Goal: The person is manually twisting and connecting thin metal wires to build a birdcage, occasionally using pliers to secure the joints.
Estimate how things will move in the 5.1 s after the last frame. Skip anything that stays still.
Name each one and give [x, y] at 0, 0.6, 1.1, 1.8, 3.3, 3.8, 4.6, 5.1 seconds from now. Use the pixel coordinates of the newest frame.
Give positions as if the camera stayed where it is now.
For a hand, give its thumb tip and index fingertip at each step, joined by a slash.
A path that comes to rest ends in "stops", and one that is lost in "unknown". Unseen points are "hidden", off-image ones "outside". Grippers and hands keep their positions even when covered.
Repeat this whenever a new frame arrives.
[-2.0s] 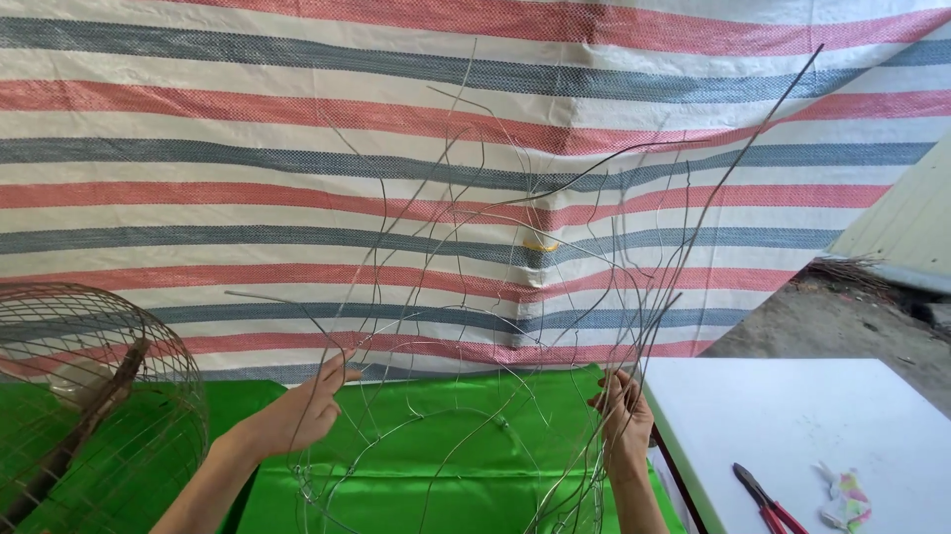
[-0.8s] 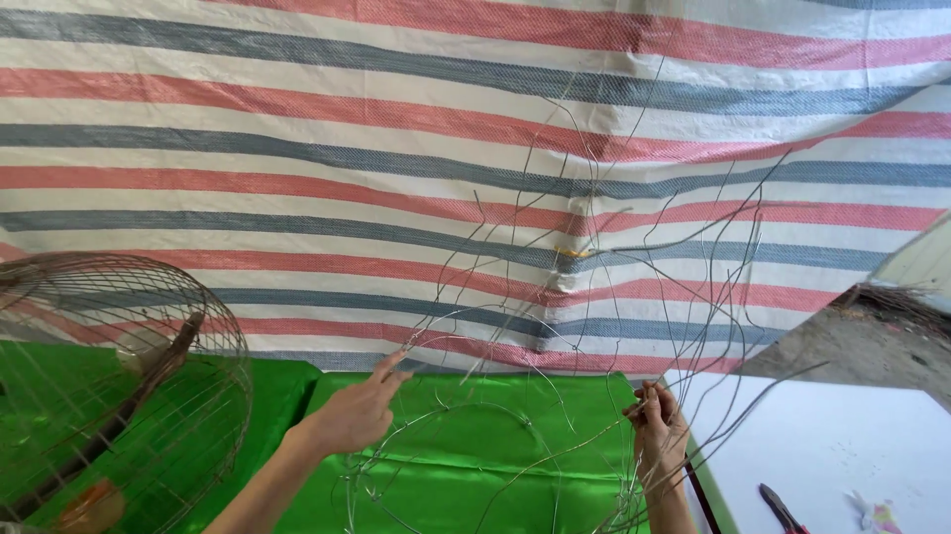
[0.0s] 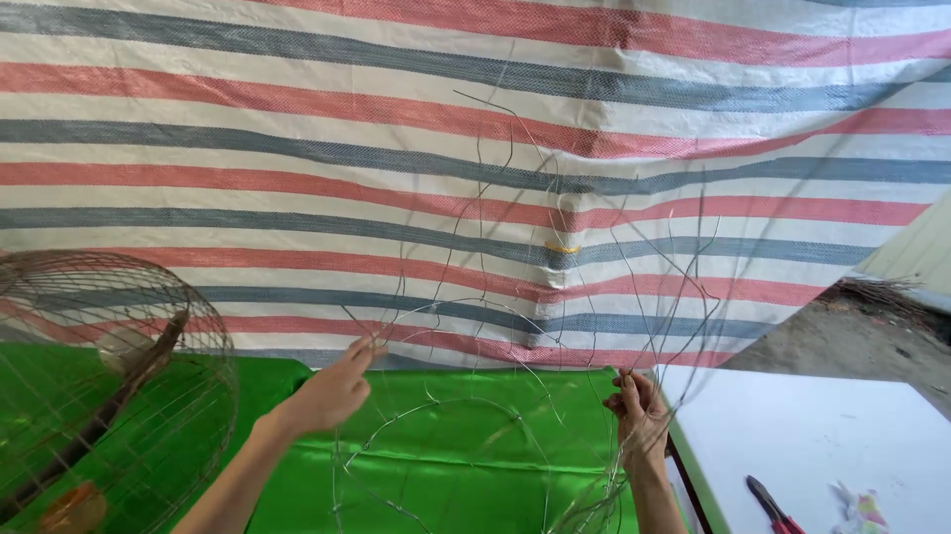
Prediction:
unfinished wire birdcage frame: [490, 371] [466, 370] [469, 368] [471, 373] [467, 371] stops
left hand: [367, 387]/[385, 349] [365, 371]/[361, 327] [361, 376]/[370, 332] [356, 365]/[362, 336] stops
right hand: [626, 384]/[622, 375] [610, 382]/[604, 358] [618, 374]/[598, 358] [624, 392]/[600, 397] [615, 407]/[590, 411] stops

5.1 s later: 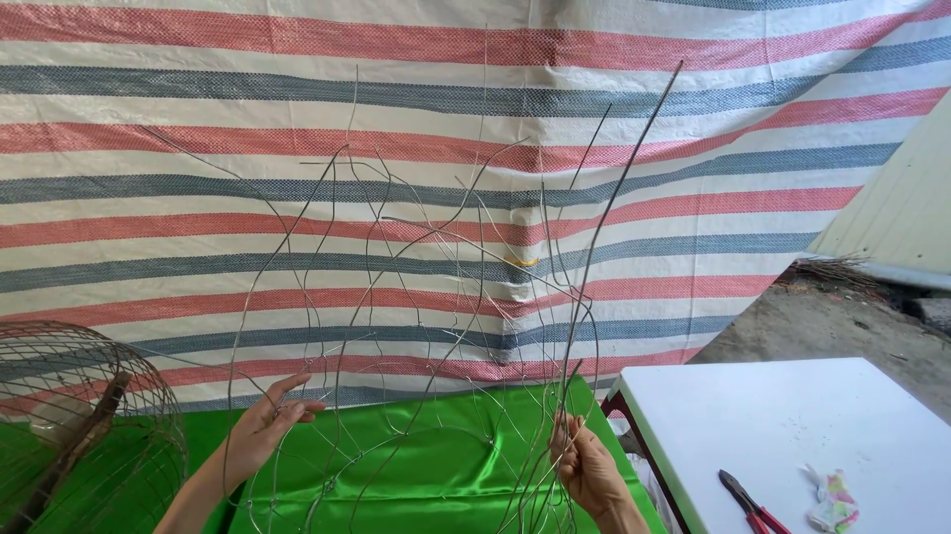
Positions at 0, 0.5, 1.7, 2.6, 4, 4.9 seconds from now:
left hand: [300, 406]/[311, 377] [301, 407]/[312, 376] [306, 412]/[317, 382] [301, 427]/[324, 398] [302, 420]/[325, 400] [301, 417]/[322, 403]
right hand: [576, 421]/[555, 420] [576, 420]/[559, 421] [531, 344]/[512, 363] [523, 364]/[519, 349] [592, 341]/[574, 334] [566, 317]/[524, 355]

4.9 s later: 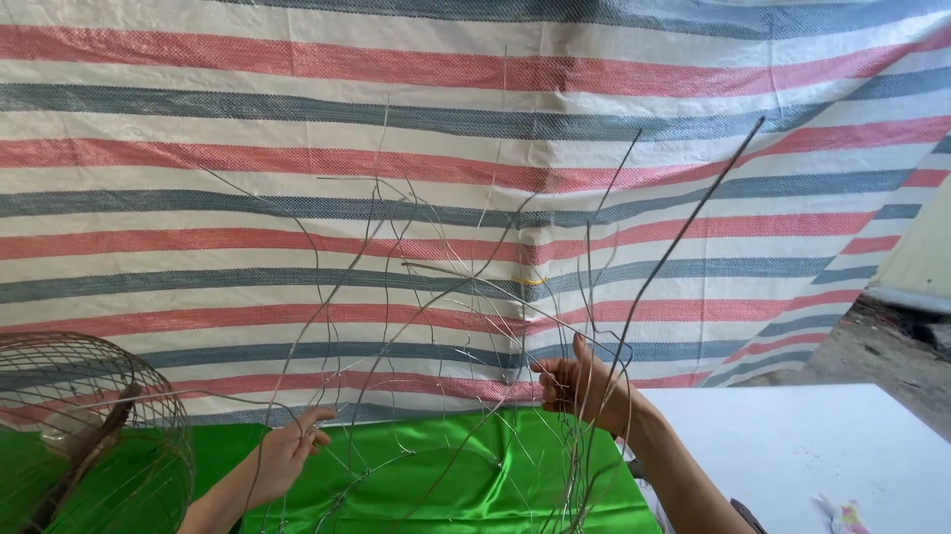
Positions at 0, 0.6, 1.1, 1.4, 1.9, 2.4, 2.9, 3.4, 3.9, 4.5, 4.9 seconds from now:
right hand: [578, 335]/[536, 372] [573, 334]/[562, 348] [566, 345]/[552, 340] [568, 350]/[556, 338] [557, 373]/[545, 329] [578, 367]/[571, 327] [614, 353]/[596, 337] [584, 346]/[585, 326] [593, 273]/[575, 280] [539, 288]/[584, 292] [588, 254]/[570, 225]

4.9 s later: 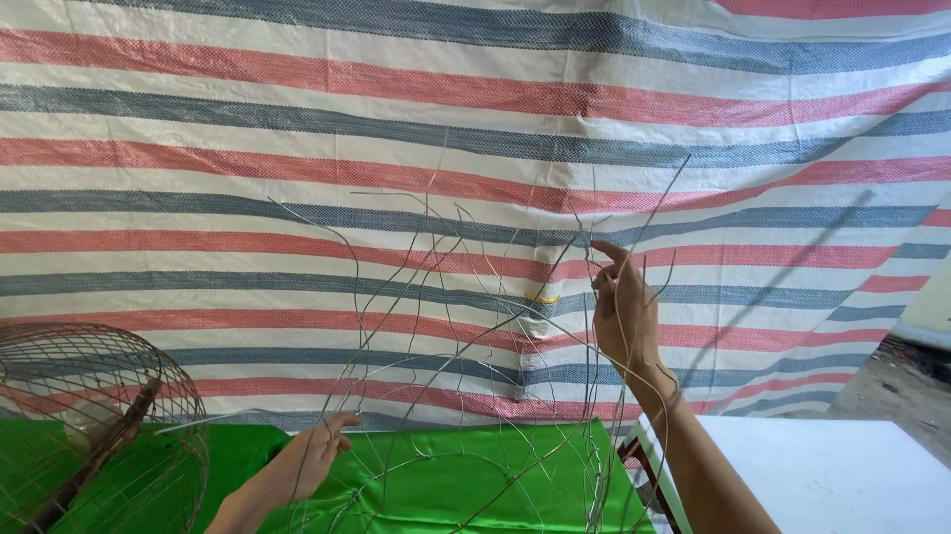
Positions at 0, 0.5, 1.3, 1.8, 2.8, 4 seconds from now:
unfinished wire birdcage frame: [468, 418] [472, 421] [480, 427] [472, 423] [462, 433] [488, 431]
left hand: [338, 440]/[361, 421] [343, 440]/[362, 424] [342, 438]/[363, 422] [353, 443]/[367, 413] [340, 446]/[335, 391] [357, 481]/[371, 417]
right hand: [612, 275]/[596, 246] [559, 282]/[591, 241] [663, 337]/[658, 348] [616, 357]/[614, 353] [582, 461]/[595, 440] [627, 454]/[592, 451]

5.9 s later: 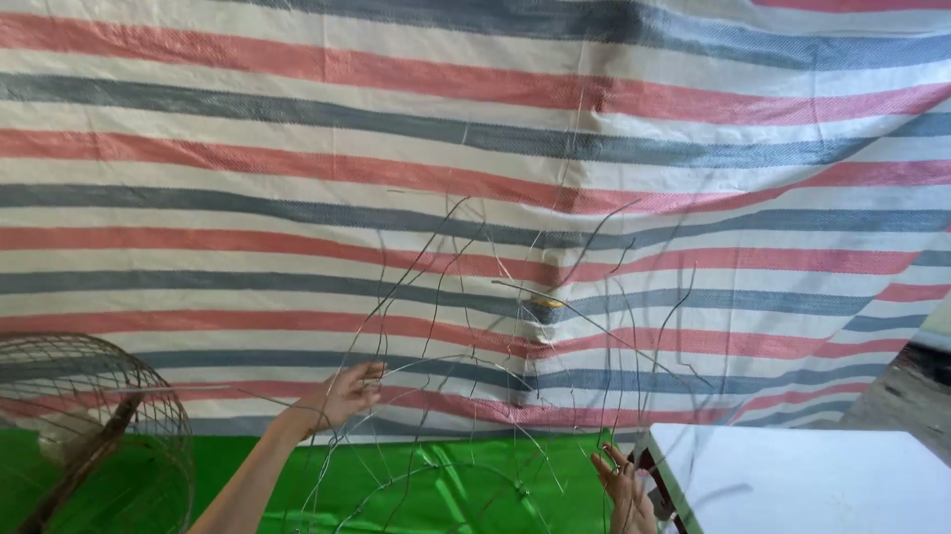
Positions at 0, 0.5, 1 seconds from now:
unfinished wire birdcage frame: [483, 418] [487, 429] [466, 434]
left hand: [382, 401]/[385, 366] [369, 414]/[392, 385] [342, 406]/[349, 360]

